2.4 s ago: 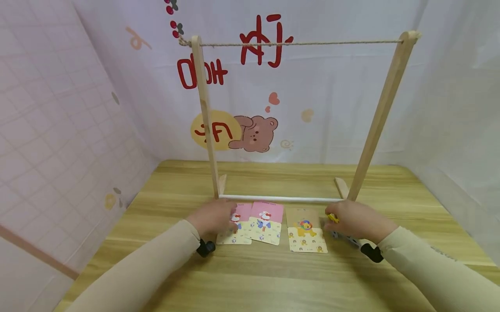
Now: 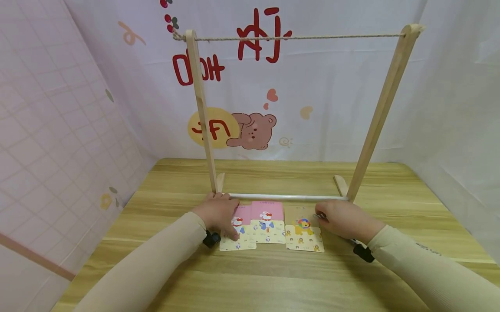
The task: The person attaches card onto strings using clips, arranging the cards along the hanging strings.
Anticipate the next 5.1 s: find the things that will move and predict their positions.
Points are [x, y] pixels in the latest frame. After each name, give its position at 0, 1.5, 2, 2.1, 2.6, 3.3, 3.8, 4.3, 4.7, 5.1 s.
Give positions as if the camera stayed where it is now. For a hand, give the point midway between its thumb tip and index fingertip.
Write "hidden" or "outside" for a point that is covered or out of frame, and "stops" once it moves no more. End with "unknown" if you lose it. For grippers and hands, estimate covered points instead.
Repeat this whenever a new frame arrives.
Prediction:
pink and yellow rabbit card: [239, 229] [238, 210] [241, 193] [241, 188] [242, 172] [244, 147] [243, 124] [240, 105] [239, 95] [238, 89]
gray clothespin: [320, 216] [314, 204] [308, 199] [306, 196] [297, 176] [288, 147] [279, 116] [272, 85] [265, 64] [257, 41]
left hand: [239, 224] [242, 196] [243, 187] [242, 183] [243, 164] [242, 140] [240, 117] [236, 97] [234, 87] [233, 80]
right hand: [321, 221] [314, 207] [309, 199] [308, 197] [300, 179] [293, 148] [286, 117] [279, 86] [271, 62] [260, 38]

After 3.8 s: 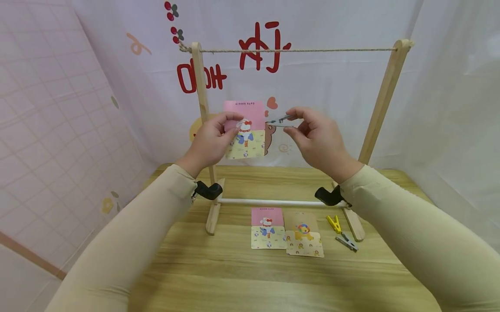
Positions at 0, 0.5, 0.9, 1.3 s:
pink and yellow rabbit card: [245, 130] [243, 112] [242, 103] [240, 97]
gray clothespin: [279, 122] [273, 94] [267, 74] [259, 53]
left hand: [242, 123] [238, 105] [237, 95] [236, 88]
right hand: [286, 124] [279, 94] [272, 72] [262, 50]

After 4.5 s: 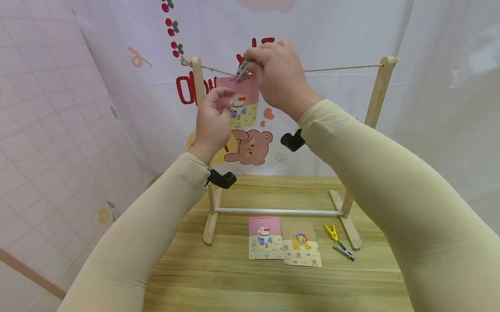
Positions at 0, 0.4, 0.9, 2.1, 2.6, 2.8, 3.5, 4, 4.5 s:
left hand: [232, 96] [233, 96] [234, 98] [233, 95] [232, 94] [232, 95] [231, 111] [247, 142] [261, 178]
right hand: [246, 62] [246, 63] [245, 64] [247, 57] [257, 64] [261, 69] [280, 101] [299, 134] [313, 165]

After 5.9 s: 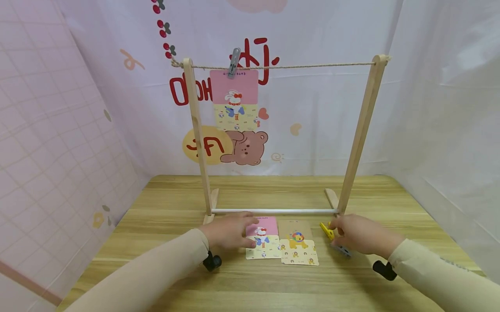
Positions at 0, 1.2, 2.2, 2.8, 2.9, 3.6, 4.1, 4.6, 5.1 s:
pink and yellow rabbit card: [263, 237] [261, 240] [258, 243] [257, 242] [257, 241] [257, 237] [259, 236] [261, 229] [263, 215]
gray clothespin: [342, 250] [339, 246] [338, 244] [338, 244] [338, 244] [337, 242] [337, 236] [335, 229] [334, 221]
left hand: [259, 234] [256, 240] [254, 237] [254, 236] [253, 236] [252, 234] [254, 230] [256, 221] [258, 209]
right hand: [332, 240] [337, 250] [337, 250] [337, 250] [337, 250] [338, 249] [336, 244] [332, 236] [331, 226]

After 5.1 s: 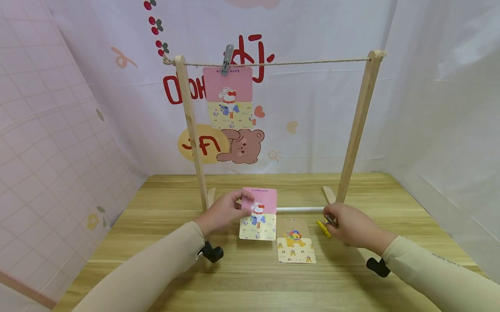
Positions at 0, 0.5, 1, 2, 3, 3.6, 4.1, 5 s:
pink and yellow rabbit card: [259, 214] [261, 201] [263, 190] [266, 170] [271, 153] [273, 140] [272, 130] [274, 112]
gray clothespin: [330, 219] [328, 209] [324, 195] [315, 165] [311, 144] [310, 127] [310, 112] [308, 79]
left hand: [254, 208] [255, 195] [258, 185] [261, 164] [265, 147] [267, 134] [266, 123] [268, 104]
right hand: [328, 224] [326, 214] [324, 201] [316, 167] [316, 145] [317, 128] [317, 112] [314, 78]

